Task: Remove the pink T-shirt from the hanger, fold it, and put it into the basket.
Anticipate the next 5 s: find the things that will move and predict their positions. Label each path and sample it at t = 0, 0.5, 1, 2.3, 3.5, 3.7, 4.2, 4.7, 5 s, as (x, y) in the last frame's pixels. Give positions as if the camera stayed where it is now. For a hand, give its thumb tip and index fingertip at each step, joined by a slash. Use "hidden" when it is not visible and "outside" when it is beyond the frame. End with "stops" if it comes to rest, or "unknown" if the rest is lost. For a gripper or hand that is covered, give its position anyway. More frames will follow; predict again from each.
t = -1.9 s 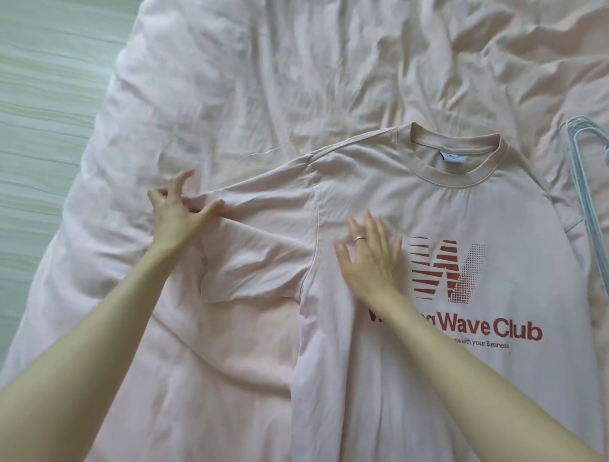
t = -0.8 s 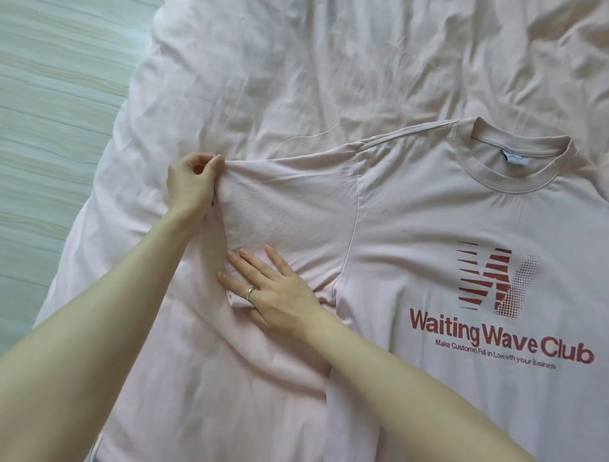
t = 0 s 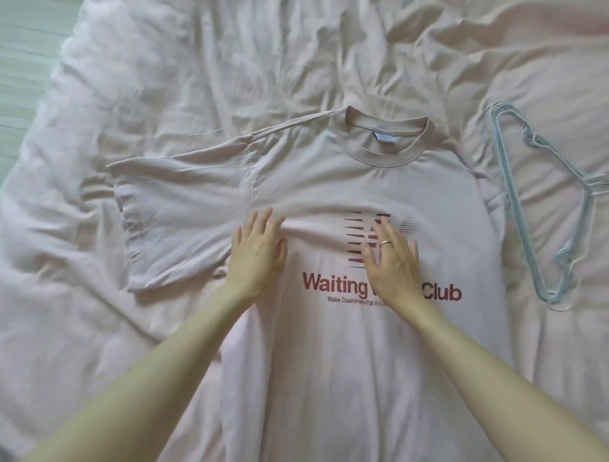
pink T-shirt with red print: (376, 319) (356, 319) (377, 321) (390, 329) (393, 329) (382, 331) (368, 327) (386, 350) (403, 365)
left hand: (281, 238)/(280, 214) (414, 268)/(407, 244) (424, 264)/(414, 242) (420, 265)/(411, 242) (416, 278)/(413, 252) (427, 304)/(417, 278) (420, 419)/(414, 372) (413, 461)/(426, 424) outside/(422, 431)
right hand: (363, 242)/(371, 220) (487, 258)/(479, 260) outside outside outside (592, 284)/(583, 285) (487, 457)/(491, 451) outside outside

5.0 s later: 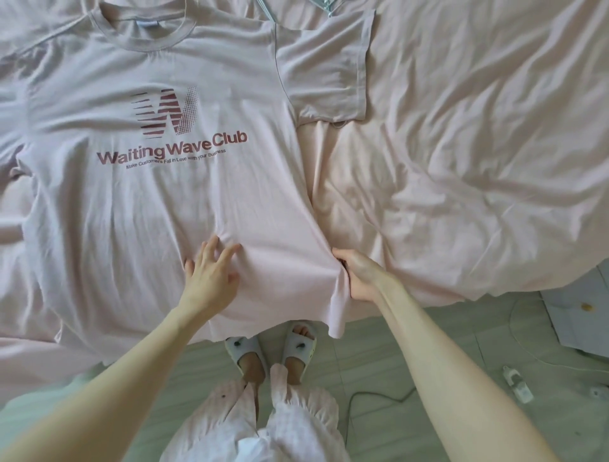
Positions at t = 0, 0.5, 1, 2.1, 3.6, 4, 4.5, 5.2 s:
pink T-shirt with red print: (179, 181) (179, 181) (180, 181) (185, 183) (184, 188) (185, 185) (159, 197) (129, 216)
left hand: (229, 271)/(238, 242) (217, 279)/(224, 274) (191, 298)/(207, 278) (99, 338)/(80, 330) (41, 348)/(47, 359) (78, 355)/(91, 353) (40, 370)/(48, 369) outside
right hand: (327, 254)/(311, 258) (329, 263)/(333, 264) (345, 243)/(357, 264) (350, 286)/(348, 300) (375, 287)/(382, 283) (312, 287)/(333, 262) (203, 313)/(209, 278) (221, 329)/(223, 296)

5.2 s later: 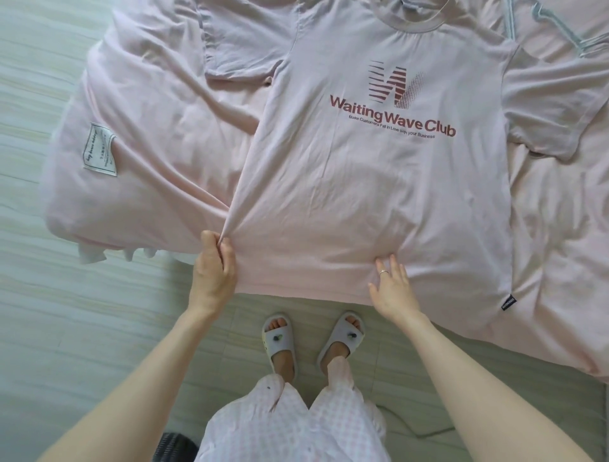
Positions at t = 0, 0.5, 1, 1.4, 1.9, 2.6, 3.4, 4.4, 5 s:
pink T-shirt with red print: (385, 151) (384, 147) (386, 134) (389, 121) (382, 96) (390, 135) (385, 136) (382, 142) (392, 137)
left hand: (223, 237)/(223, 245) (218, 264)/(213, 243) (205, 123)/(208, 115) (213, 57)/(194, 52) (233, 15)/(236, 8) (286, 55)/(277, 62) (279, 79)/(267, 75) (363, 127)/(363, 127) (402, 138)/(410, 123)
right hand: (373, 280)/(379, 254) (365, 245)/(366, 251) (309, 124)/(314, 108) (275, 62)/(280, 45) (324, 2)/(314, 24) (367, 50)/(367, 45) (348, 77)/(353, 92) (464, 127)/(464, 121) unknown

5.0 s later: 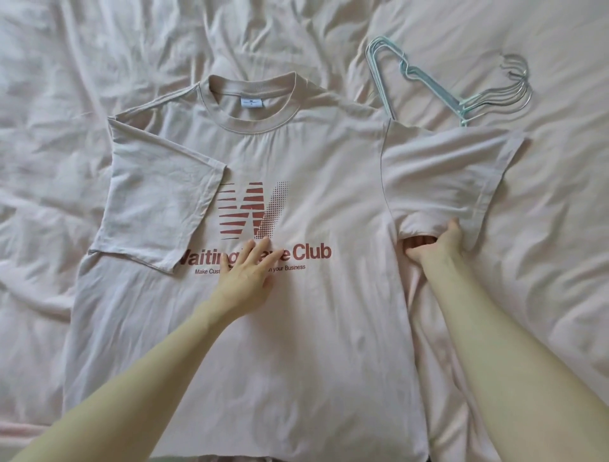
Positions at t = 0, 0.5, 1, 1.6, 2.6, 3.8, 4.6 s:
pink T-shirt with red print: (246, 290) (250, 289) (249, 288) (250, 280) (246, 289) (244, 306) (239, 341)
left hand: (269, 273)/(280, 245) (269, 272)/(280, 245) (277, 231)/(276, 223) (309, 157)/(307, 160) (254, 261)/(258, 243) (138, 452)/(138, 449) outside

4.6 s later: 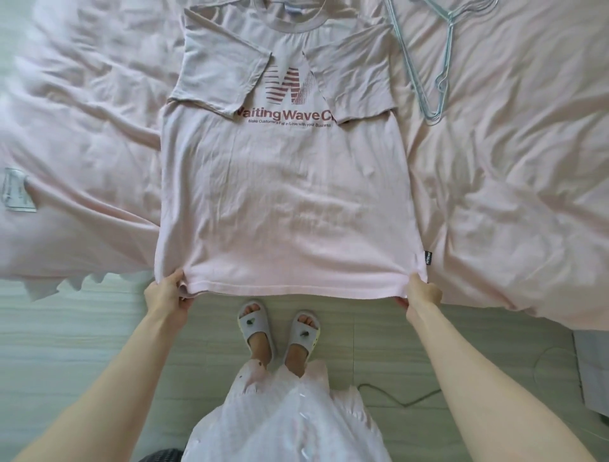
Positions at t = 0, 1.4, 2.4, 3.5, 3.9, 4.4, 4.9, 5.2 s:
pink T-shirt with red print: (288, 148) (284, 38) (290, 80) (280, 74) (283, 68) (289, 79) (293, 72) (285, 68)
left hand: (186, 274)/(182, 275) outside (243, 20)/(243, 16) (272, 113)/(269, 108) (272, 114)/(269, 101) (228, 114)/(226, 110) (170, 118)/(164, 124) (160, 120)/(157, 118)
right hand: (412, 277)/(409, 281) outside (353, 9)/(354, 13) (396, 116)/(396, 126) (412, 111)/(415, 115) (413, 120)/(419, 120) (292, 119)/(299, 108) (295, 128)/(303, 113)

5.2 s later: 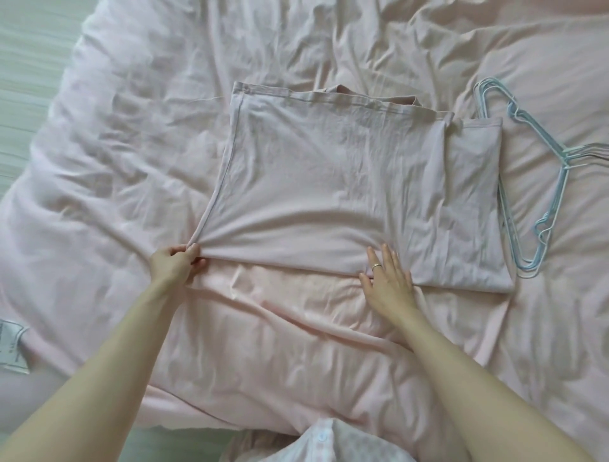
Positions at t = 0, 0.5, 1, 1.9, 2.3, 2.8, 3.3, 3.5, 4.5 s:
pink T-shirt with red print: (357, 191) (362, 189) (455, 192) (440, 196) (437, 197) (458, 279) (475, 258) (464, 238) (415, 336)
left hand: (198, 246)/(195, 248) (221, 228)/(218, 228) (413, 178)/(411, 181) (386, 245)/(382, 230) (378, 242)/(373, 249) (382, 324)/(377, 332) (388, 255)/(412, 270) (392, 208)/(406, 220) (349, 321)/(345, 320)
right hand: (361, 270)/(371, 245) (385, 258)/(397, 240) (492, 223)/(477, 229) (491, 266)/(506, 277) (478, 264)/(476, 268) (515, 360)/(543, 365) (560, 297)/(573, 295) (545, 240)/(553, 237) (468, 322)/(456, 326)

